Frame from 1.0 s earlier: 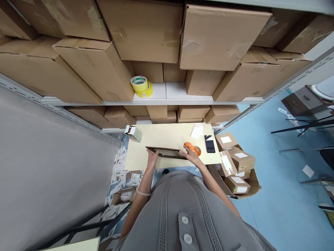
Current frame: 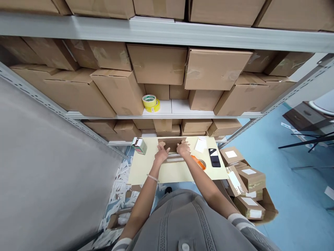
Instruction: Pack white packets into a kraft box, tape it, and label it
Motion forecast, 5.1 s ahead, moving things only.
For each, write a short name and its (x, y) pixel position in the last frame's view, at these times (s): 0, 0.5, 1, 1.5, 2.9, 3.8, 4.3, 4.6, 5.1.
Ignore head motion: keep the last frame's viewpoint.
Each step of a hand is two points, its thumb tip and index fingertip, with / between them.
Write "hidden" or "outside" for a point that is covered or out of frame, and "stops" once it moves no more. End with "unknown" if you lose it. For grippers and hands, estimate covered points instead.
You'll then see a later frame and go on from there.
left hand: (168, 150)/(161, 146) (168, 158)/(164, 150) (162, 151)/(161, 148) (161, 152)/(157, 143) (160, 151)/(159, 149) (175, 158)/(174, 149) stops
right hand: (177, 144)/(185, 142) (183, 158)/(183, 152) (185, 150)/(189, 139) (185, 151)/(183, 142) (186, 156)/(185, 146) stops

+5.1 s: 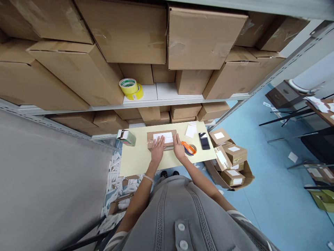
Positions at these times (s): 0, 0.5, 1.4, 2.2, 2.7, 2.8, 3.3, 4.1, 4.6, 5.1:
orange and blue tape dispenser: (189, 149) (186, 147) (188, 142) (168, 133) (168, 134) (167, 134) (162, 134) (153, 137) stops
left hand: (165, 147)/(165, 137) (165, 146)/(165, 137) (165, 146)/(165, 137) (165, 146)/(166, 138) (160, 132)/(162, 133) (161, 131)/(162, 133) (151, 134)/(150, 134) (147, 138)/(148, 141) (148, 135)/(148, 131) (154, 140)/(153, 134)
right hand: (176, 143)/(174, 134) (188, 148)/(187, 145) (191, 144)/(190, 146) (173, 123)/(179, 130) (174, 123)/(178, 131) (174, 123)/(178, 131) (169, 124)/(172, 132) (161, 126)/(165, 133) stops

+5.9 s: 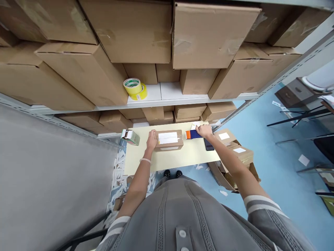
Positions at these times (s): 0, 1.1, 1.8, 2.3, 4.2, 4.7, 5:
small kraft box: (168, 140) (168, 140) (167, 139) (168, 140) (165, 149) stops
orange and blue tape dispenser: (194, 135) (189, 147) (192, 150) stops
left hand: (154, 133)/(156, 132) (153, 133)/(157, 132) (166, 132)/(165, 128) (154, 130)/(150, 130) (151, 149)/(151, 152) (148, 150)/(150, 150) (146, 151)/(145, 150)
right hand: (196, 127)/(200, 131) (190, 151)/(192, 151) (168, 131)/(173, 126) (180, 128)/(182, 131) unknown

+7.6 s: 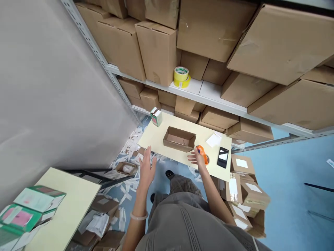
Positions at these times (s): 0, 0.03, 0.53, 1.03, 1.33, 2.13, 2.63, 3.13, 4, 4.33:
small kraft box: (180, 139) (180, 139) (174, 140) (99, 167) (47, 218) (11, 234) outside outside outside outside
left hand: (155, 159)/(150, 148) (157, 156)/(153, 146) (148, 154)/(142, 147) outside unknown
right hand: (196, 149)/(191, 153) (195, 148)/(190, 152) (188, 141)/(185, 148) (110, 158)/(118, 163) (52, 209)/(69, 211) (9, 234)/(34, 230) outside outside outside/(9, 250) outside/(19, 243)

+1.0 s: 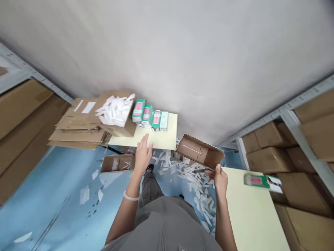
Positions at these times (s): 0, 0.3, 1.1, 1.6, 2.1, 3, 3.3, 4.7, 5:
small kraft box: (200, 152) (166, 138) (161, 129) (149, 121) (144, 121) (150, 125) (152, 127) hidden hidden
handful of white packets: hidden hidden (113, 99) (115, 87) (135, 111) (141, 127) (143, 128) hidden hidden
handful of white packets: hidden hidden hidden hidden hidden hidden hidden (108, 112) (104, 105)
left hand: (152, 144)/(149, 134) (101, 116)/(96, 109) (115, 103)/(114, 97) (113, 96)/(115, 89) (129, 113)/(136, 117) (119, 102)/(114, 99) (122, 105)/(121, 105) (111, 116)/(111, 109) (106, 107)/(107, 101)
right hand: (218, 165)/(210, 168) (177, 143)/(173, 150) (171, 136)/(168, 141) (161, 122)/(160, 131) (157, 122)/(152, 132) (160, 128)/(161, 137) (162, 129)/(163, 139) unknown

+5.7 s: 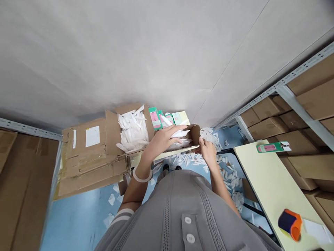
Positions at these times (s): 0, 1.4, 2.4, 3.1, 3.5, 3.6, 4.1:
small kraft box: (178, 140) (213, 141) (310, 182) (298, 183) stops
green and white carton: (271, 147) (271, 147) (271, 147) (271, 147) (271, 145) (272, 146) (290, 146)
left hand: (181, 139)/(187, 128) (194, 140)/(196, 132) (295, 168)/(296, 162) (290, 160)/(292, 155) (286, 151)/(287, 145) (285, 151)/(286, 145) (309, 143)/(303, 136)
right hand: (200, 138)/(197, 147) (238, 154)/(224, 160) (328, 208)/(305, 202) unknown

